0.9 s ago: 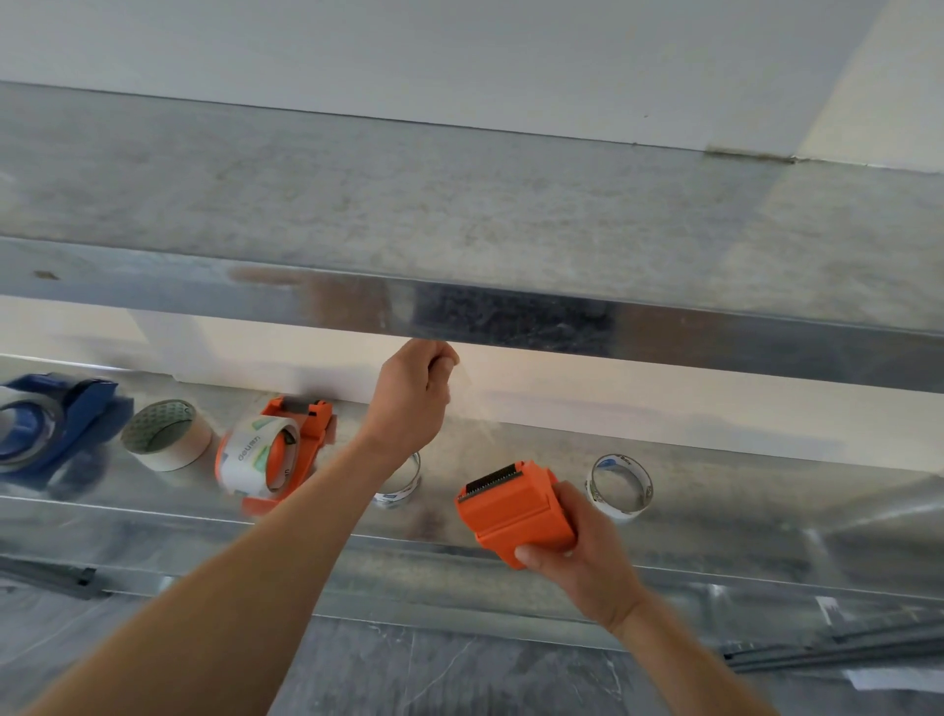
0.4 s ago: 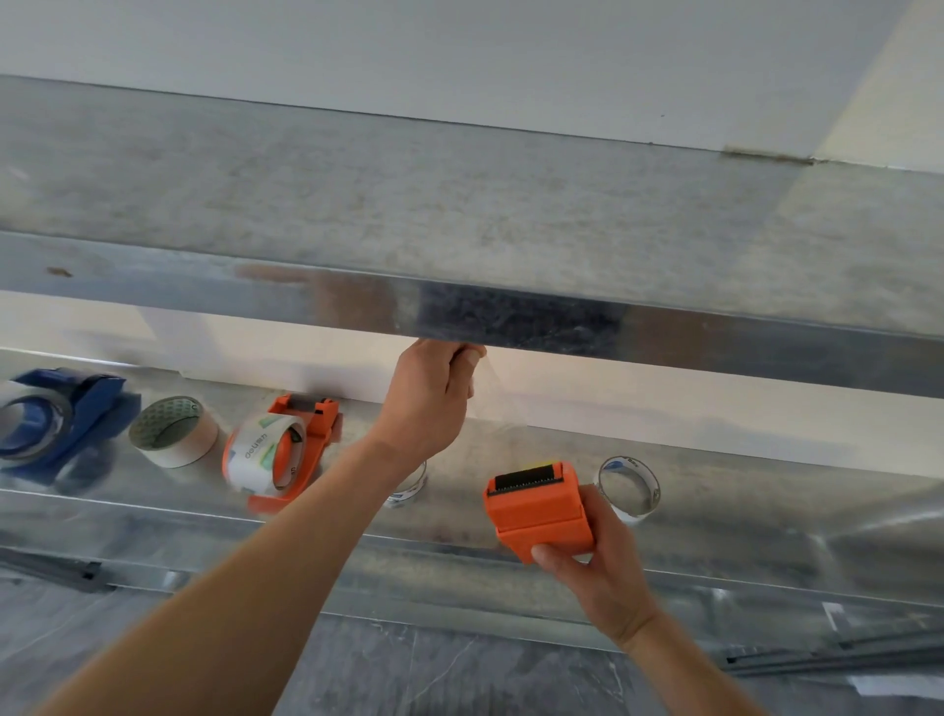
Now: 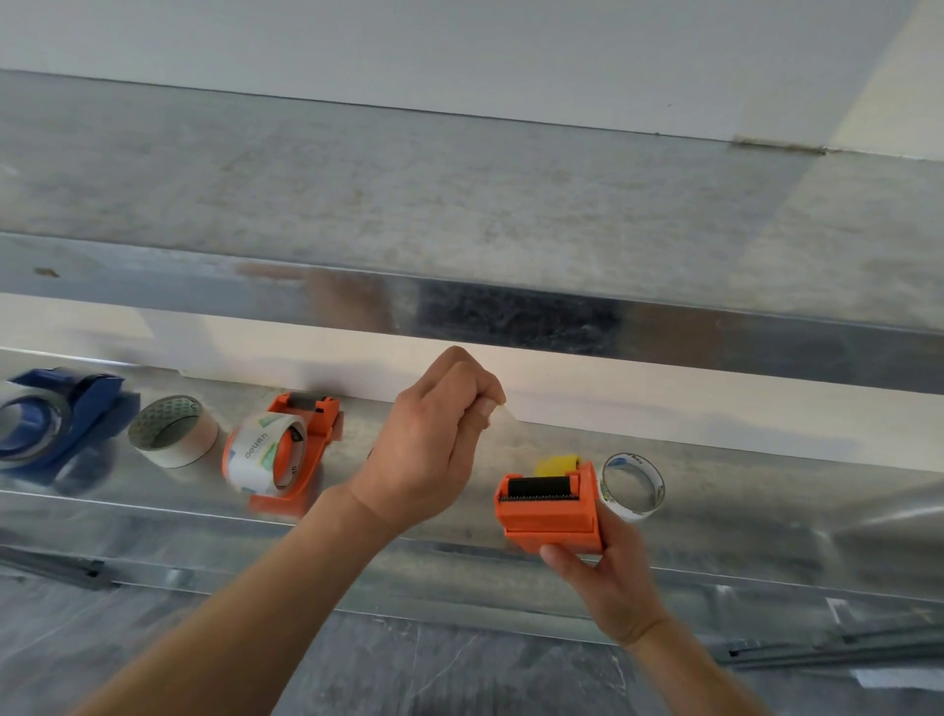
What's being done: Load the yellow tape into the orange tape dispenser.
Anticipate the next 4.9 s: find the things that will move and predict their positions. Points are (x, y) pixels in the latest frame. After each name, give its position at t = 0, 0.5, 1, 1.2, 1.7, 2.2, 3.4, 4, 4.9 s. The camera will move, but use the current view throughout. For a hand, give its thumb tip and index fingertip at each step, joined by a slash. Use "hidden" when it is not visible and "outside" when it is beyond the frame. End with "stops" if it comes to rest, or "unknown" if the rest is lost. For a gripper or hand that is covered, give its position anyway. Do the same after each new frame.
orange tape dispenser: (549, 509) (549, 504) (549, 505) (543, 507) (542, 508) (535, 508) (522, 481) (517, 462) (545, 464)
yellow tape roll: (556, 466) (559, 459) (556, 460) (550, 462) (550, 461) (547, 459) hidden hidden (523, 508)
left hand: (477, 389)/(490, 399) (508, 401)/(515, 415) (503, 427)/(510, 441) (510, 433)/(516, 448) (513, 426)/(520, 439) (497, 411)/(515, 421) (520, 454)/(518, 462) (522, 468)/(524, 452) (501, 444)/(538, 446)
right hand: (546, 533)/(549, 483) (544, 527)/(542, 492) (543, 530)/(539, 488) (533, 531)/(532, 492) (533, 538)/(531, 502) (532, 545)/(527, 516) (497, 506)/(495, 514) (547, 420)/(501, 454) (572, 421)/(519, 452)

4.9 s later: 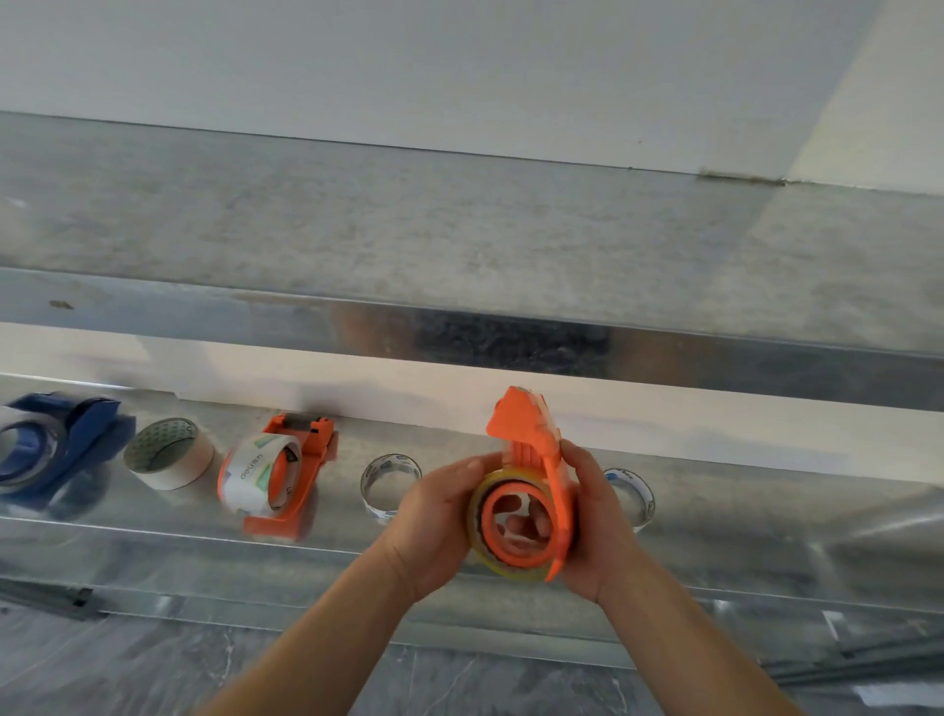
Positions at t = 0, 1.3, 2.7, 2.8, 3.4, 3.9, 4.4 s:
orange tape dispenser: (534, 480) (523, 464) (516, 488) stops
yellow tape roll: (513, 524) (501, 504) (513, 500) stops
left hand: (490, 461)/(527, 463) (479, 493)/(506, 477) (514, 463)/(506, 454) (514, 464)/(505, 455) (513, 471)/(505, 456) (512, 473)/(502, 458) (503, 442)/(494, 455)
right hand: (559, 438)/(509, 469) (534, 445)/(520, 461) (533, 480)/(528, 494) (531, 482)/(527, 495) (532, 486)/(528, 494) (531, 488)/(527, 493) (547, 490)/(533, 497)

